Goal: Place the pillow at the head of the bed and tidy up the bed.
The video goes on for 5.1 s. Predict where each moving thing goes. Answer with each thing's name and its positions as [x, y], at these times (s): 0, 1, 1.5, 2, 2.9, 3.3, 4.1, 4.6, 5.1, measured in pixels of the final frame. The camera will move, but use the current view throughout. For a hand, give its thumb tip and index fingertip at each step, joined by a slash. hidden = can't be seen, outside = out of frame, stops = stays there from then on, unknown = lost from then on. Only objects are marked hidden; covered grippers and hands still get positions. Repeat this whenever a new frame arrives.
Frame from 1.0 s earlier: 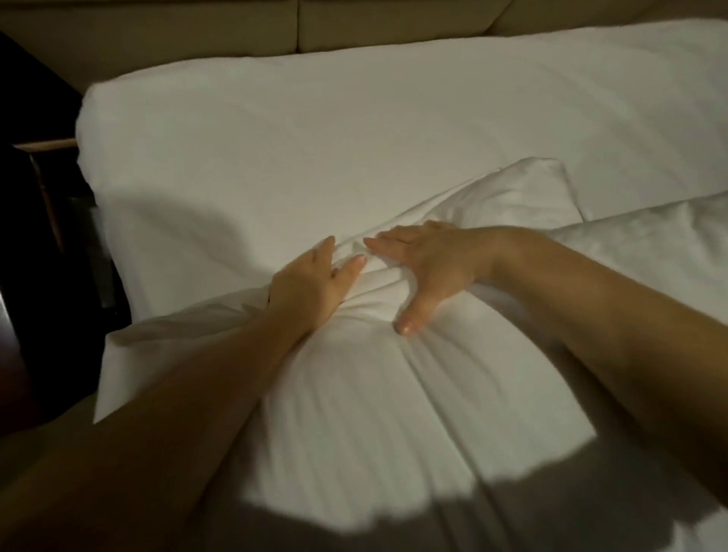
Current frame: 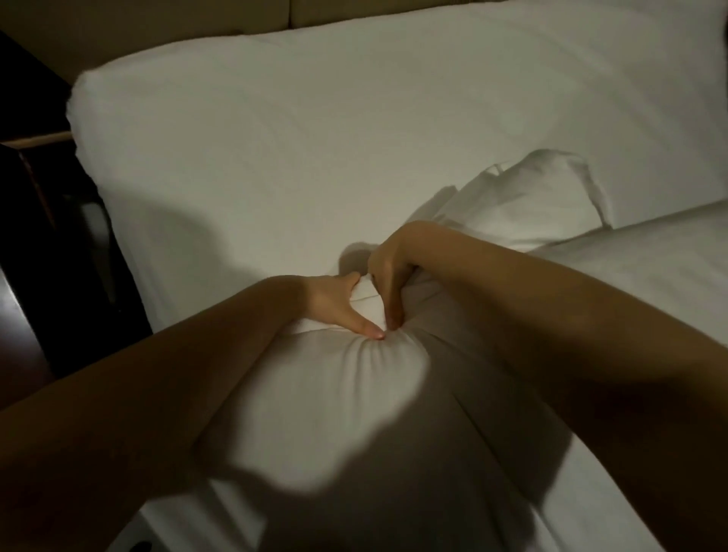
white pillow: [387, 393] [411, 427] [361, 220] [383, 163] [356, 151] [349, 180] [366, 172] [371, 182] [359, 164]
left hand: [383, 332]/[361, 275] [446, 422]/[416, 324] [440, 17]/[451, 4] outside outside outside outside [357, 11]/outside outside

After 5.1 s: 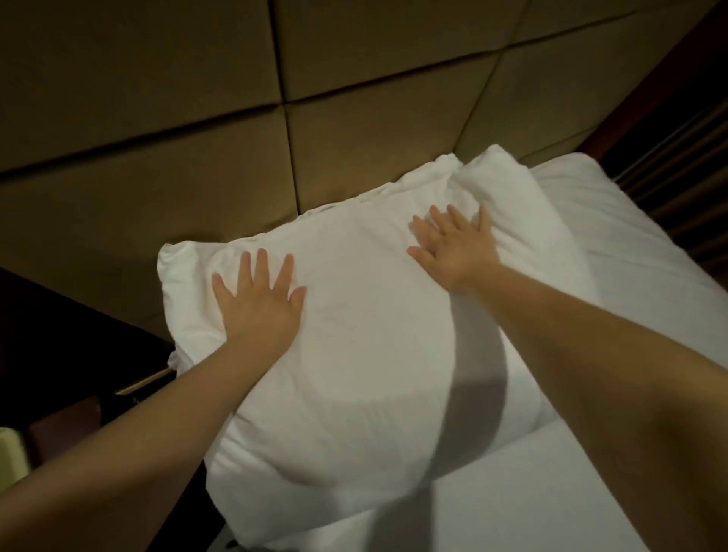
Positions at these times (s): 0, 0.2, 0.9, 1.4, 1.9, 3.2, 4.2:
white pillow: [370, 341] [372, 337] [513, 446] stops
white pillow: hidden hidden outside outside outside hidden [378, 448]
left hand: [299, 283]/[286, 247] [400, 304]/[389, 254] outside outside outside unknown
right hand: [412, 243]/[415, 213] [471, 276]/[483, 228] outside outside outside unknown

